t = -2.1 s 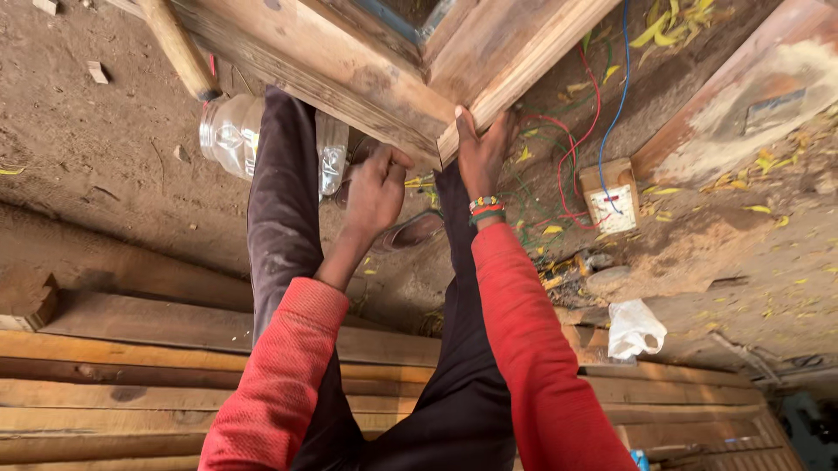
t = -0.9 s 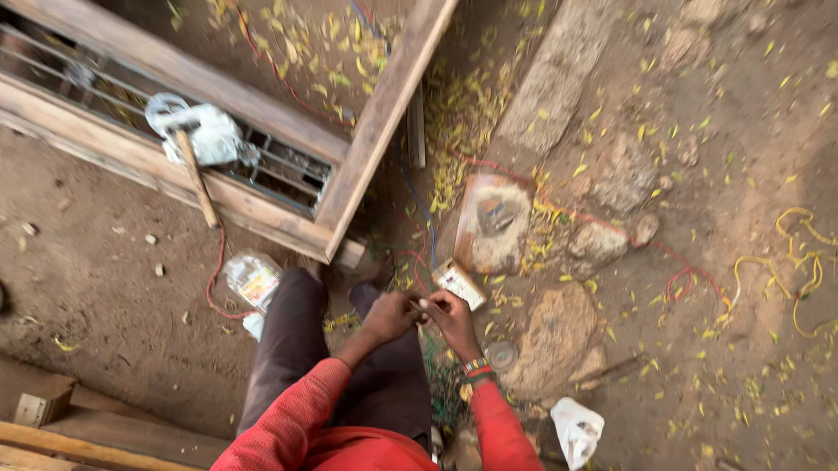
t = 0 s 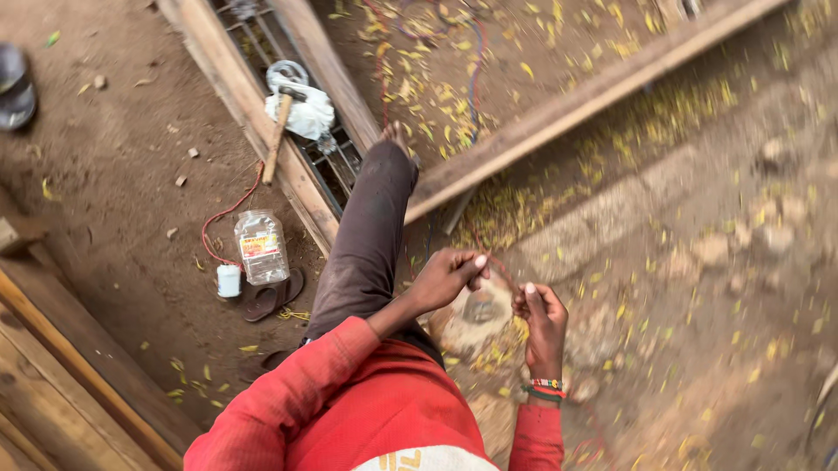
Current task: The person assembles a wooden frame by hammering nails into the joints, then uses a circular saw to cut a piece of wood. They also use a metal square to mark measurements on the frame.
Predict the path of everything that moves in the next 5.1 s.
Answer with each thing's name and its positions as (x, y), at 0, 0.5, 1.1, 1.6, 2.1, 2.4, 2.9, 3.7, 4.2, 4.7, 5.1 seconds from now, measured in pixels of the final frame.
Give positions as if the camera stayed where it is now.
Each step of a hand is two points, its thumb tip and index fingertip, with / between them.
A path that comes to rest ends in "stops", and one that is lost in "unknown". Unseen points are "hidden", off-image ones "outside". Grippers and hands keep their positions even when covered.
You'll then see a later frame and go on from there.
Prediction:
red and grey circular saw: hidden outside outside outside (363, 9) (326, 71) (292, 227) (316, 261) stops
long wooden trim strip: (589, 111) (589, 111) (589, 111) (589, 111) (462, 183) (496, 171) (447, 189) (421, 208) stops
small pencil: (511, 283) (536, 30) outside hidden hidden hidden hidden hidden hidden hidden hidden
left hand: (484, 260)/(481, 277) (401, 139)/(412, 145) (392, 173)/(398, 175) (441, 152)/(446, 156) (405, 211)/(420, 229) (382, 219)/(393, 224) (377, 212)/(389, 220) (367, 221)/(381, 230) stops
right hand: (530, 285)/(521, 286) (538, 21)/(532, 33) outside outside (356, 1)/(351, 10) (307, 49)/(307, 55) (273, 196)/(273, 193) (298, 261)/(297, 265) (296, 257)/(292, 265) stops

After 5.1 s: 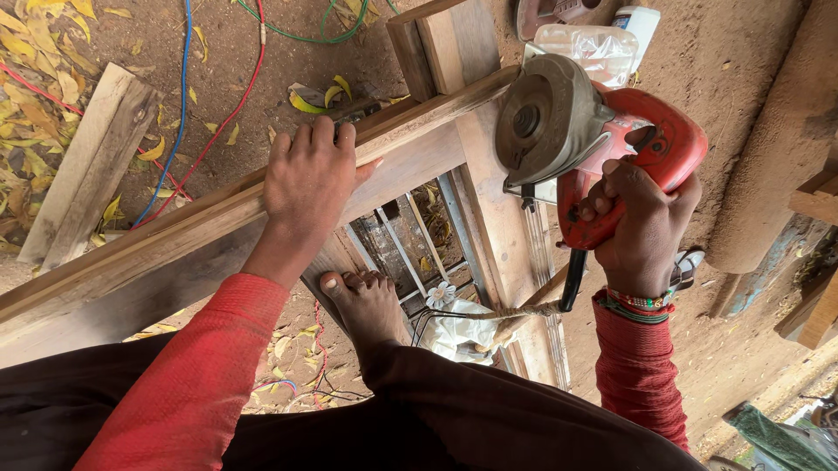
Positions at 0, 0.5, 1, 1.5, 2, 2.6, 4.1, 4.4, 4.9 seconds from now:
red and grey circular saw: (596, 144) (597, 142) (597, 140) (598, 138) (597, 137) (595, 133) (598, 128) stops
long wooden trim strip: (236, 212) (235, 213) (239, 211) (242, 209) (245, 209) (247, 207) (250, 204) stops

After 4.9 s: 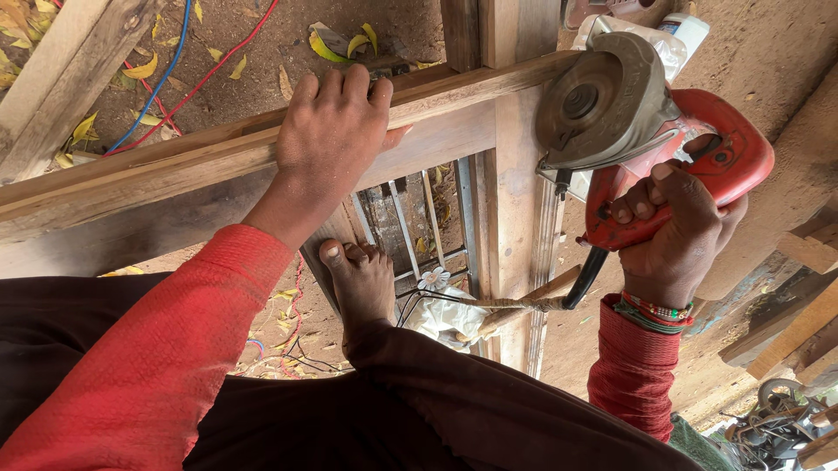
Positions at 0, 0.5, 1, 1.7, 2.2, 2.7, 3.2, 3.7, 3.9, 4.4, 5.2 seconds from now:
red and grey circular saw: (647, 135) (646, 135) (645, 133) (641, 128) (641, 120) (638, 114) (641, 100) (647, 92) (650, 88) (662, 76) (766, 67)
long wooden trim strip: (259, 150) (261, 151) (260, 150) (261, 148) (261, 148) (262, 148) (259, 147) (259, 148) (257, 149) (257, 151) (237, 151)
left hand: (396, 135)/(365, 93) (398, 135)/(364, 93) (396, 134)/(363, 98) (394, 135)/(363, 95) (396, 133)/(365, 90) (396, 135)/(366, 92) (396, 133)/(363, 93) (395, 136)/(364, 95) (395, 137)/(363, 99) (397, 137)/(362, 104) (394, 136)/(364, 110)
right hand: (670, 172)/(689, 157) (668, 171)/(687, 161) (667, 169)/(686, 155) (663, 166)/(673, 163) (660, 162)/(680, 143) (651, 160)/(673, 137) (653, 147)/(665, 145) (657, 139)/(676, 129) (660, 133)/(683, 116) (676, 118)/(701, 99) (781, 121)/(775, 125)

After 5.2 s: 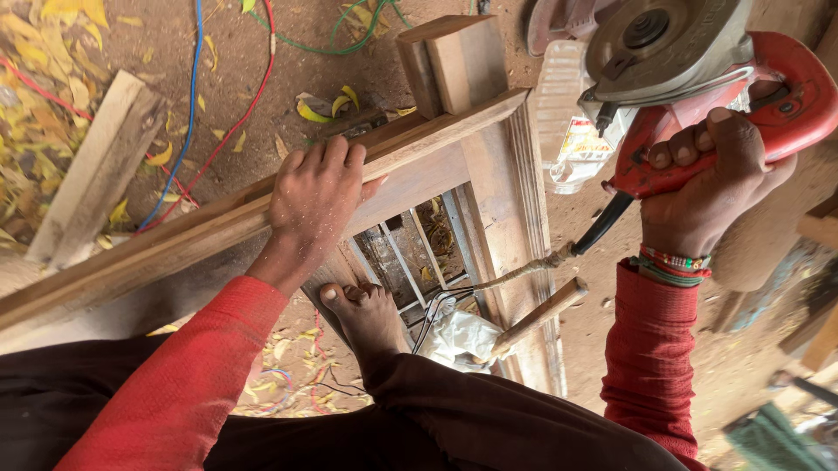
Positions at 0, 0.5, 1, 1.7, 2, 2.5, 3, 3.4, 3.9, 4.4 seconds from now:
red and grey circular saw: (700, 79) (674, 123) (647, 159) (638, 184) (634, 188) (636, 197) (636, 274) (594, 410) outside outside
long wooden trim strip: (242, 217) (237, 225) (233, 229) (222, 238) (202, 234) (200, 232) (149, 263) (229, 213) (180, 227) (75, 200)
left hand: (379, 183)/(348, 165) (371, 185)/(342, 165) (371, 181)/(342, 171) (373, 183)/(353, 147) (371, 175)/(336, 158) (363, 176)/(333, 152) (374, 180)/(342, 149) (350, 174)/(304, 156) (334, 156)/(283, 135) (265, 110)/(219, 58)
right hand: (726, 124)/(720, 129) (700, 154)/(707, 159) (680, 190)/(686, 184) (686, 214)/(695, 190) (681, 216)/(691, 192) (684, 222)/(696, 200) (684, 324)/(699, 302) (602, 469)/outside outside outside

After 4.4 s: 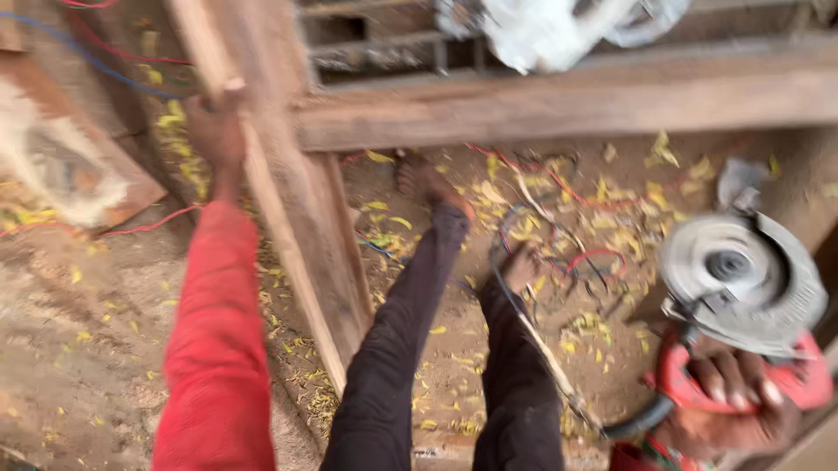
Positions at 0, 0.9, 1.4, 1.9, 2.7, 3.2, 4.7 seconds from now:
red and grey circular saw: (744, 317) (643, 245) (657, 239) stops
long wooden trim strip: (268, 209) (237, 271) (287, 273) (318, 201) (255, 217) (264, 228) (334, 257)
left hand: (230, 83)/(205, 96) (368, 268)/(374, 268) (382, 267)/(384, 263) (270, 113)/(234, 117) (306, 114)/(283, 118) (304, 100)/(278, 106) (273, 162)/(303, 177)
right hand: (775, 392)/(760, 397) (656, 276)/(655, 270) (669, 305)/(675, 291) outside outside outside (198, 31)/(188, 3)

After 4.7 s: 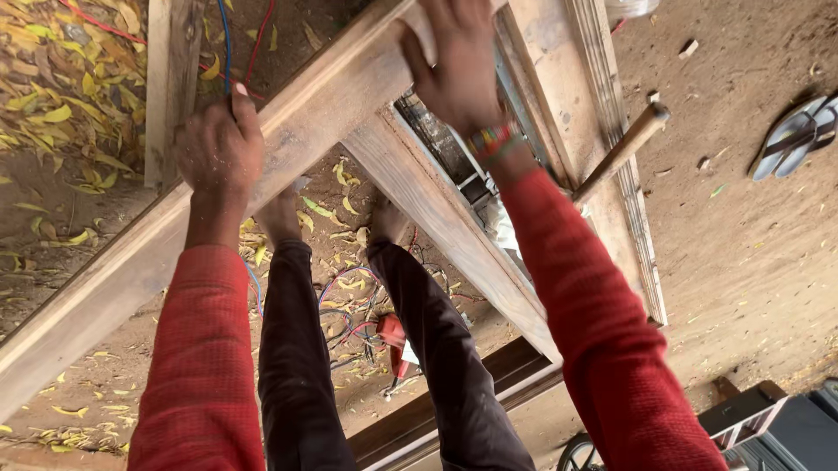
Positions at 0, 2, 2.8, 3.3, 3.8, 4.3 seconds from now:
long wooden trim strip: (170, 209) (44, 319) stops
left hand: (239, 87)/(239, 121) outside outside outside outside outside
right hand: (404, 27)/outside outside outside outside/(381, 468) (436, 448)/(442, 404) (454, 429)/(447, 402)

